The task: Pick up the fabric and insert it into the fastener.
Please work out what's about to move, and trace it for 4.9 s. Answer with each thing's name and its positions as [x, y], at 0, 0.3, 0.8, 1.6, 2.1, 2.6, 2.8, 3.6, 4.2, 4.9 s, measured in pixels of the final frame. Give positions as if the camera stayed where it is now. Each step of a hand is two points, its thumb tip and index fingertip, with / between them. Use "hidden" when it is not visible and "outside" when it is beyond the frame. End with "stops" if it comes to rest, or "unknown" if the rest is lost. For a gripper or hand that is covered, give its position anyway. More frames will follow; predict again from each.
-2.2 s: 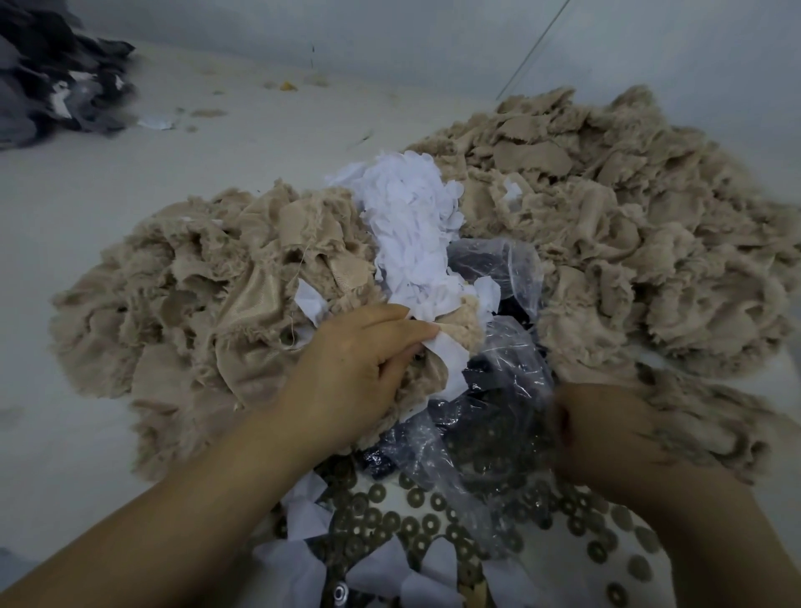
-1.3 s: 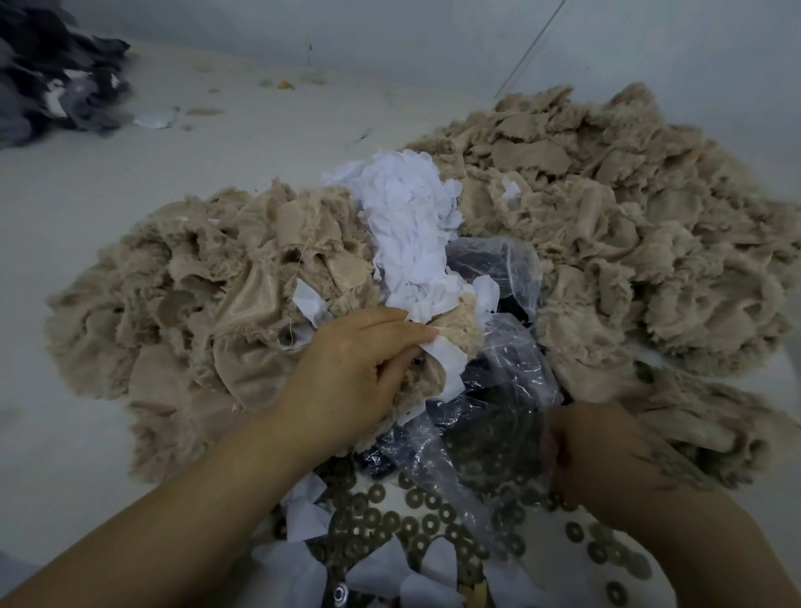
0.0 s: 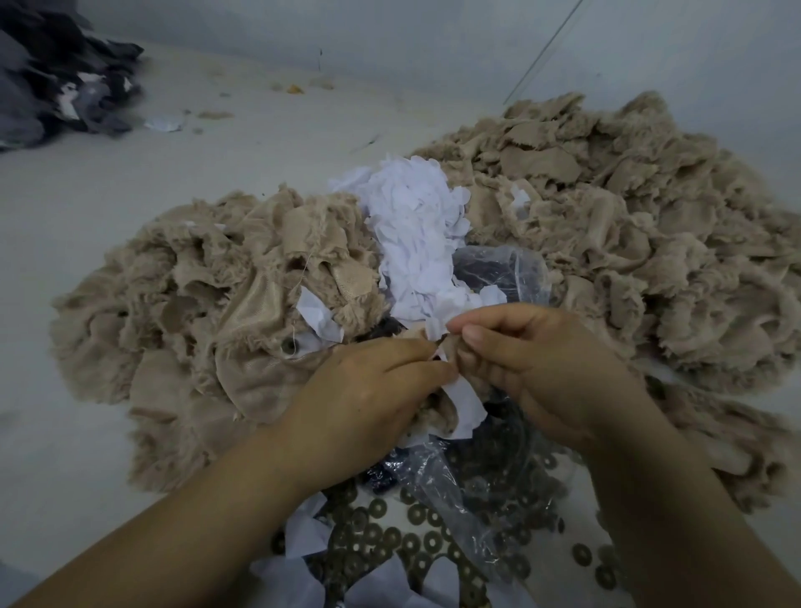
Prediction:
tan plush fabric piece: [425, 401] [421, 403] [418, 405] [406, 404] [411, 409] [413, 410] [415, 411] [417, 373] [428, 369] [438, 375]
white fabric strip: [464, 399] [461, 392] [459, 385] [443, 382] [412, 396] [419, 402] [418, 399] [470, 308] [471, 297] [465, 303]
small olive washer: [443, 341] [434, 340] [436, 339] hidden hidden hidden hidden [449, 298] [445, 293] hidden
left hand: [426, 372]/[446, 362] [425, 365]/[433, 353] [427, 358]/[425, 344] [421, 348]/[420, 341] [419, 340]/[425, 329] [417, 339]/[427, 328] [419, 336]/[425, 332] [420, 306]/[399, 304] [417, 317]/[419, 344] [417, 315]/[415, 349]
right hand: [457, 341]/[446, 338] [446, 341]/[431, 335] [445, 334]/[443, 320] [438, 335]/[428, 322] [432, 344]/[433, 320] [434, 342]/[435, 324] [437, 336]/[435, 322] [436, 332]/[422, 349] [457, 310]/[415, 315] [433, 325]/[400, 325]

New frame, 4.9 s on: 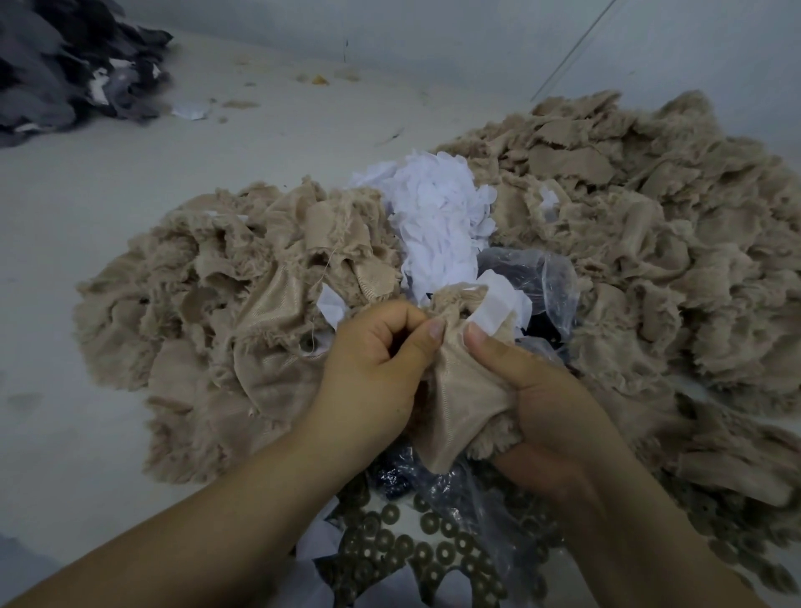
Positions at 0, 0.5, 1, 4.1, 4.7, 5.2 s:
tan plush fabric piece: [461, 382] [471, 399] [452, 391] [455, 387] [461, 390] [463, 391]
white fabric strip: [493, 308] [490, 310] [477, 301] [457, 325] [476, 325] [477, 311]
left hand: [442, 319]/[437, 354] [479, 332]/[467, 350] [454, 327]/[456, 341] [424, 344]/[421, 354] [450, 347]/[444, 360] [451, 345]/[446, 364]
right hand: [458, 330]/[422, 328] [463, 324]/[422, 340] [469, 320]/[436, 341] [485, 395]/[471, 390] [476, 364]/[466, 357] [456, 337]/[480, 385]

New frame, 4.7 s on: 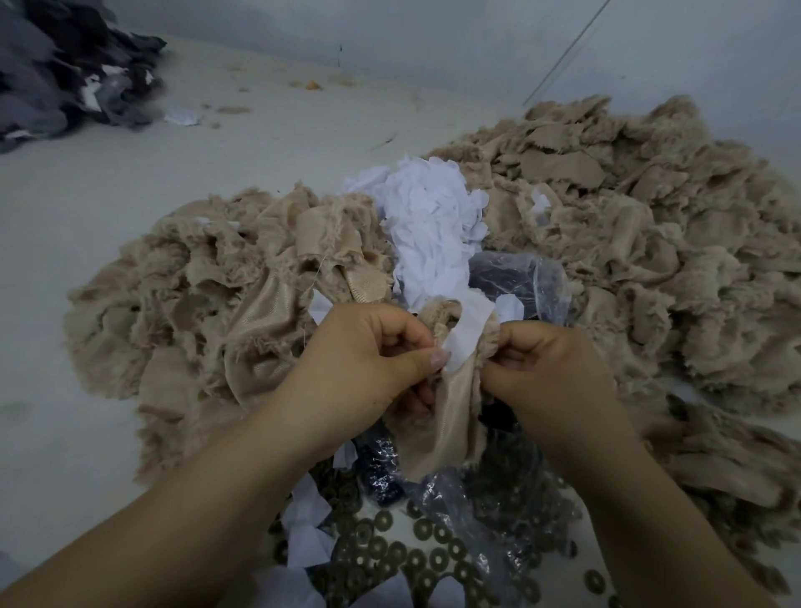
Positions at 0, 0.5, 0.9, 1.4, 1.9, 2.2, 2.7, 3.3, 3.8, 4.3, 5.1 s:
white fabric strip: [467, 330] [468, 316] [480, 317] [463, 312] [462, 313] [454, 308] [448, 295] stops
left hand: [442, 353]/[435, 365] [442, 350]/[437, 369] [429, 334]/[423, 344] [447, 324]/[442, 331] [448, 345]/[447, 328] [446, 323]/[448, 334] [447, 315]/[441, 326] [445, 353]/[434, 365] [441, 351]/[428, 371] [441, 353]/[434, 372] [423, 344]/[427, 364]
right hand: [468, 368]/[457, 362] [446, 343]/[472, 390] [464, 336]/[460, 366] [454, 356]/[442, 351] [457, 342]/[446, 352] [459, 342]/[466, 377] [447, 357]/[445, 377] [452, 349]/[449, 360] [449, 352]/[463, 372] [452, 348]/[454, 353] [450, 344]/[462, 367]

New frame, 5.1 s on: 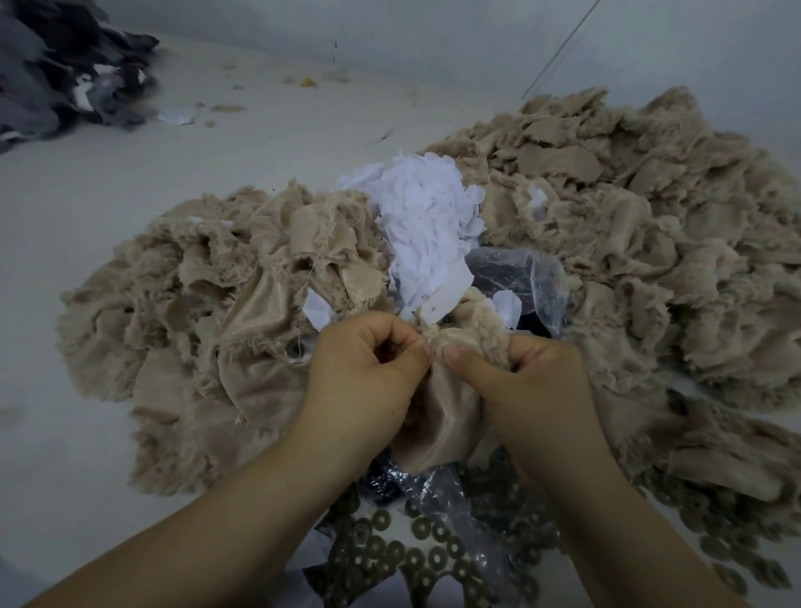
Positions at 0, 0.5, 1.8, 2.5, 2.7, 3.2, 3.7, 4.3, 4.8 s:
white fabric strip: [447, 292] [445, 297] [448, 295] [456, 322] [455, 325] [464, 323] [456, 328] [465, 324] [455, 328]
left hand: [419, 342]/[423, 363] [425, 350]/[421, 372] [433, 326]/[416, 299] [447, 350]/[440, 355] [448, 354]/[440, 362] [447, 365]/[437, 358] [422, 361]/[421, 362] [435, 354]/[433, 362] [420, 343]/[428, 361]
right hand: [446, 342]/[459, 365] [447, 352]/[450, 360] [443, 352]/[447, 347] [445, 343]/[459, 357] [445, 344]/[460, 360] [448, 344]/[464, 372] [437, 358]/[449, 359] [444, 350]/[453, 356] [437, 351]/[446, 356]

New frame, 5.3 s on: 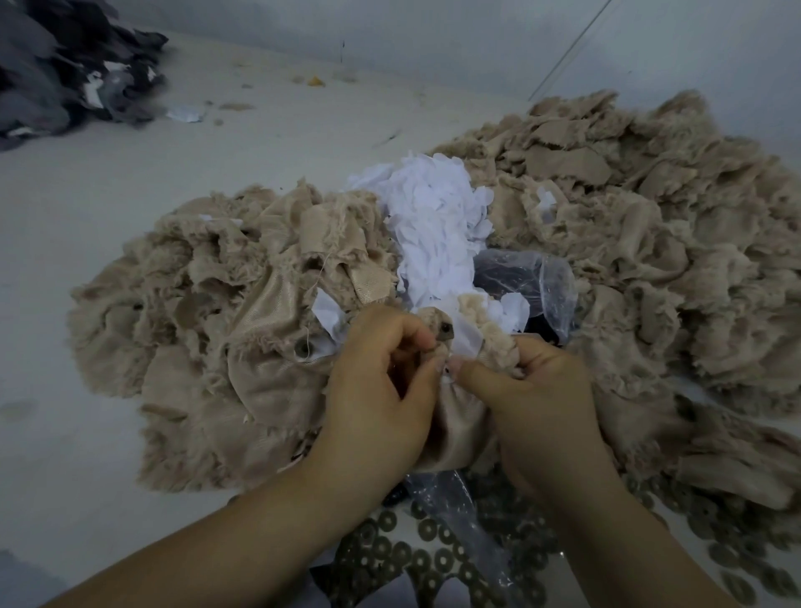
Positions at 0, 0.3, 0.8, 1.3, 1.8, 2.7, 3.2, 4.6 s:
tan plush fabric piece: [461, 404] [467, 400] [460, 420] [439, 445] [454, 457] [460, 454] [473, 456] [454, 443]
white fabric strip: [464, 333] [472, 330] [464, 356] [454, 386] [470, 391] [476, 391] [489, 393] [448, 383]
left hand: [436, 350]/[433, 352] [439, 364]/[458, 347] [436, 376]/[453, 372] [424, 404]/[440, 399] [440, 419]/[455, 413] [441, 425]/[461, 417] [459, 423]/[474, 413] [435, 377]/[437, 368]
right hand: [451, 360]/[462, 364] [457, 355]/[469, 319] [519, 379]/[527, 402] [508, 392]/[487, 390] [554, 474]/[584, 471] unknown

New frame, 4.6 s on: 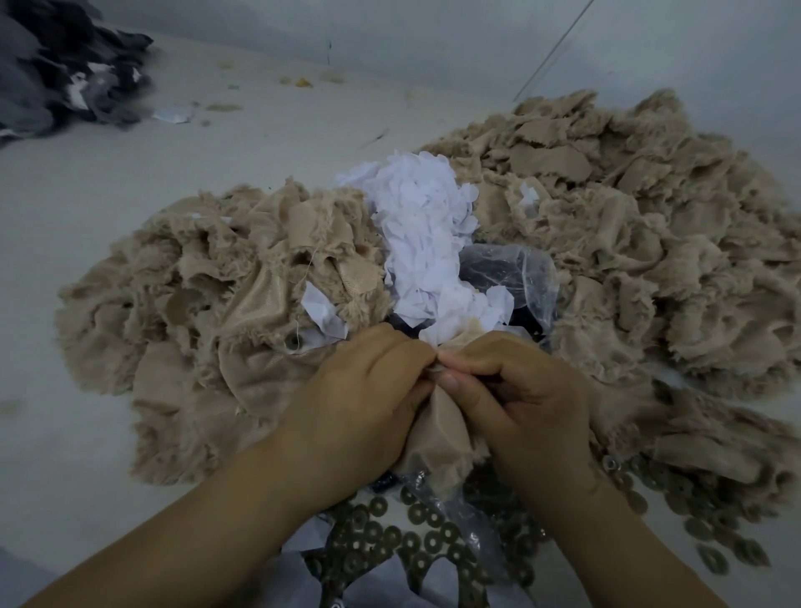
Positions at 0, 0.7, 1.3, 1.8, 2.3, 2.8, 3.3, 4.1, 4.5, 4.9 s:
tan plush fabric piece: [441, 426] [439, 416] [416, 375] [409, 360] [424, 366] [324, 246] [312, 222] [309, 245] stops
white fabric strip: [434, 370] [442, 370] [430, 369] [414, 358] [426, 386] hidden hidden [317, 321] hidden hidden
tan plush fabric piece: hidden hidden hidden hidden hidden [602, 304] [584, 349] [495, 339] [431, 361] [425, 368]
left hand: [421, 364]/[424, 356] [416, 354]/[420, 336] [392, 326]/[399, 318] [415, 322]/[422, 276] [423, 350]/[461, 291] [326, 281]/[315, 268] [330, 303]/[321, 296] [477, 347]/[490, 281] [408, 324]/[441, 312] [415, 336]/[415, 279]
right hand: [439, 365]/[441, 354] [497, 323]/[470, 337] [443, 356]/[438, 319] [448, 349]/[457, 319] [488, 312]/[475, 311] [500, 313]/[494, 294] [581, 358]/[585, 351] [502, 289]/[500, 294] [477, 324]/[473, 255] [493, 303]/[510, 302]

